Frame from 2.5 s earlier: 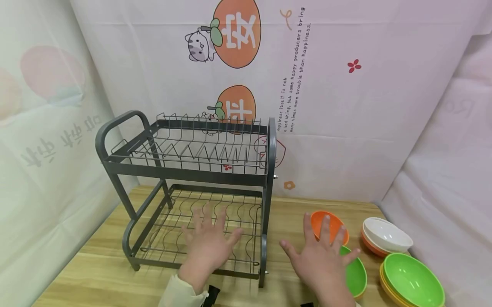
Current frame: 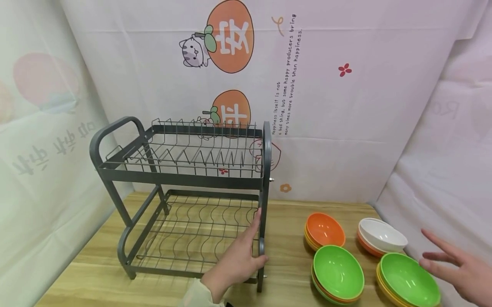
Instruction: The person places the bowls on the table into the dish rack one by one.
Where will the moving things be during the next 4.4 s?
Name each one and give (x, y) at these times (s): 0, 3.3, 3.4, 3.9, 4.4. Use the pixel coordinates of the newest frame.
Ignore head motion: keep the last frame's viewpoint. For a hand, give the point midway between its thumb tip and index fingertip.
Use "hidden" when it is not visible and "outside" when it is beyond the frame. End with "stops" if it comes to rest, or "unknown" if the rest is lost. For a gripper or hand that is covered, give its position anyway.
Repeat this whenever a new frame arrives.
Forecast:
green plastic bowl: (410, 280) hidden hidden hidden (402, 251)

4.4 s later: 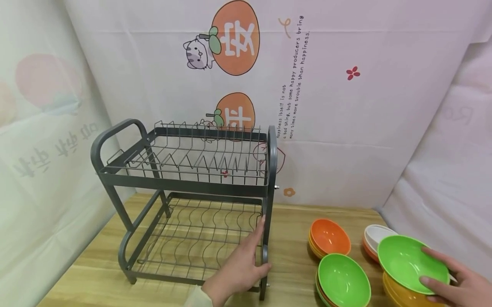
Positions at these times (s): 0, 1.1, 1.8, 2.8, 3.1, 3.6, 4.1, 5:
green plastic bowl: (413, 264) (341, 253) (308, 256) (281, 261) (278, 264) (262, 262) (239, 248) (226, 226)
left hand: (273, 240) (273, 240) (272, 240) (258, 246) (261, 252) (250, 250) (228, 237) (223, 218)
right hand: (426, 261) (353, 250) (319, 252) (293, 257) (289, 258) (273, 257) (271, 246) (266, 246)

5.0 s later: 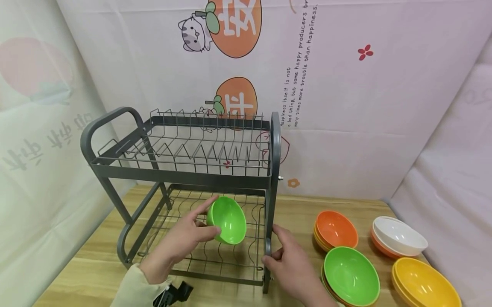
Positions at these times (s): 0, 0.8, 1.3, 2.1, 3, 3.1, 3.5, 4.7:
green plastic bowl: (228, 220) (236, 205) (239, 204) (248, 202) stops
left hand: (224, 213) (242, 199) (246, 199) (258, 200) (258, 200) (258, 200) (258, 200) (254, 201)

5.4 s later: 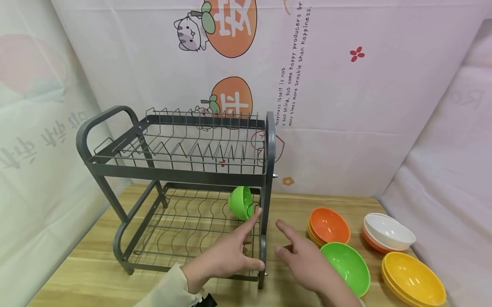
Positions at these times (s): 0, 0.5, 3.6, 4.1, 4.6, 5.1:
yellow plastic bowl: (414, 277) (414, 277) hidden hidden hidden (404, 255)
right hand: (278, 233) (329, 226) unknown

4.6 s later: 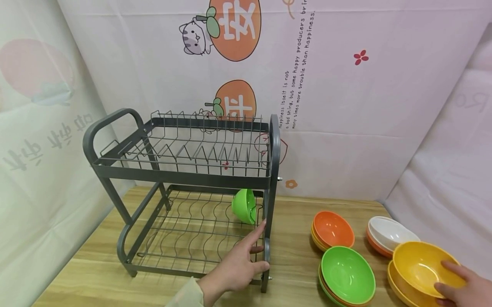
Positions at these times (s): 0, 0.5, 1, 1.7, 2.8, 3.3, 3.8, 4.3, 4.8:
yellow plastic bowl: hidden (410, 259) (367, 252) (322, 262) (293, 267) (284, 266) (270, 273) (252, 275) (228, 269)
left hand: (273, 241) (273, 241) (272, 240) (273, 241) (264, 230) (271, 261) (265, 264) (248, 264) (226, 259)

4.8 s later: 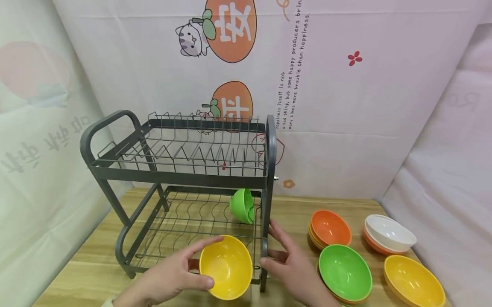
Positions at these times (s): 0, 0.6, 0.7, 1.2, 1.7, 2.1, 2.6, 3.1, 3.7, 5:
yellow plastic bowl: (226, 268) (217, 254) (214, 250) (209, 221) (216, 208) (222, 205) (229, 201) (229, 203) (228, 203) (228, 207)
left hand: (224, 258) (216, 247) (215, 243) (214, 216) (222, 204) (229, 202) (238, 204) stops

